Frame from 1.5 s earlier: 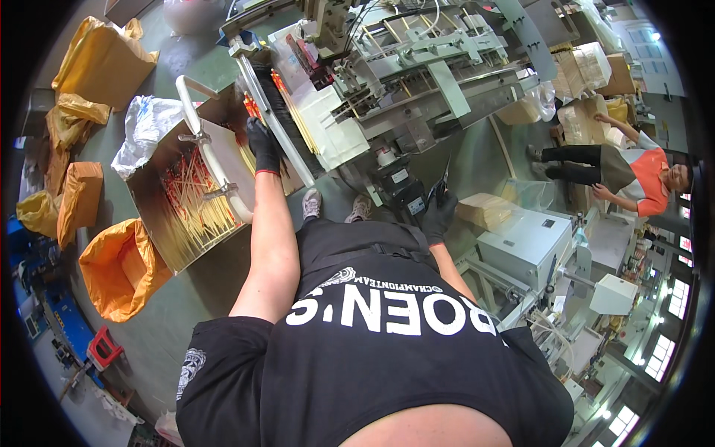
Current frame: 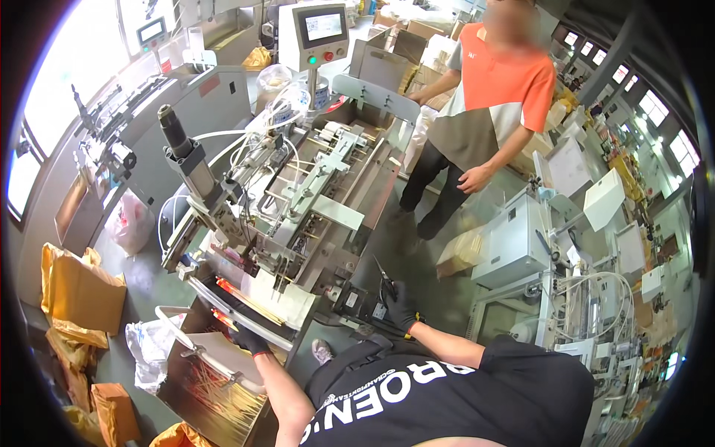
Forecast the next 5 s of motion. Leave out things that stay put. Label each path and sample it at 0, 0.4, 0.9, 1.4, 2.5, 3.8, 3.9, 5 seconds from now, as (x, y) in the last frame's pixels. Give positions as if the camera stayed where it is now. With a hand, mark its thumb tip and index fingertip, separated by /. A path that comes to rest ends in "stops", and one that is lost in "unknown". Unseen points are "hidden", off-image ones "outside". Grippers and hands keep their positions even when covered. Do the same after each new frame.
bunch of red-labeled bamboo chopsticks: (232, 326) (231, 325) (233, 313) (236, 319) (236, 328) (334, 340) (335, 339) (353, 349)
metal pliers: (385, 279) (386, 280) (391, 284) (394, 278) (396, 280) (355, 320) (357, 321) (309, 293)
left hand: (238, 318)/(237, 315) (234, 318)/(237, 309) (239, 316)/(235, 314) (240, 316)/(233, 319) (248, 322)/(249, 329) (337, 323)/(338, 322) (338, 322)/(340, 321) (342, 336)/(347, 329)
right hand: (387, 295)/(392, 286) (385, 294)/(393, 285) (389, 287)/(396, 281) (392, 285)/(400, 278) (391, 286)/(397, 282) (370, 322)/(364, 310) (370, 324)/(365, 312) (318, 296)/(326, 286)

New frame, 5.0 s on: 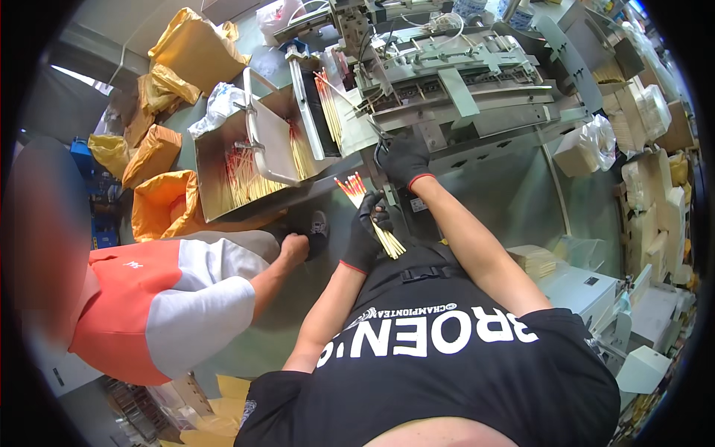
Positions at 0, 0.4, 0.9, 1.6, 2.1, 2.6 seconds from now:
bunch of red-labeled bamboo chopsticks: (368, 213) (368, 211) (369, 212) (365, 215) (366, 217) (455, 214)
metal pliers: (381, 140) (377, 134) (374, 130) (375, 128) (441, 174) (509, 231)
left hand: (370, 194)/(381, 192) (372, 192)/(382, 191) (373, 194)/(381, 191) (368, 197)/(377, 194) (370, 198)/(378, 195) (460, 204)/(466, 196)
right hand: (385, 147)/(401, 148) (382, 142)/(391, 145) (381, 138)/(391, 142) (380, 142)/(383, 144) (441, 191)/(444, 183) (508, 242)/(509, 244)

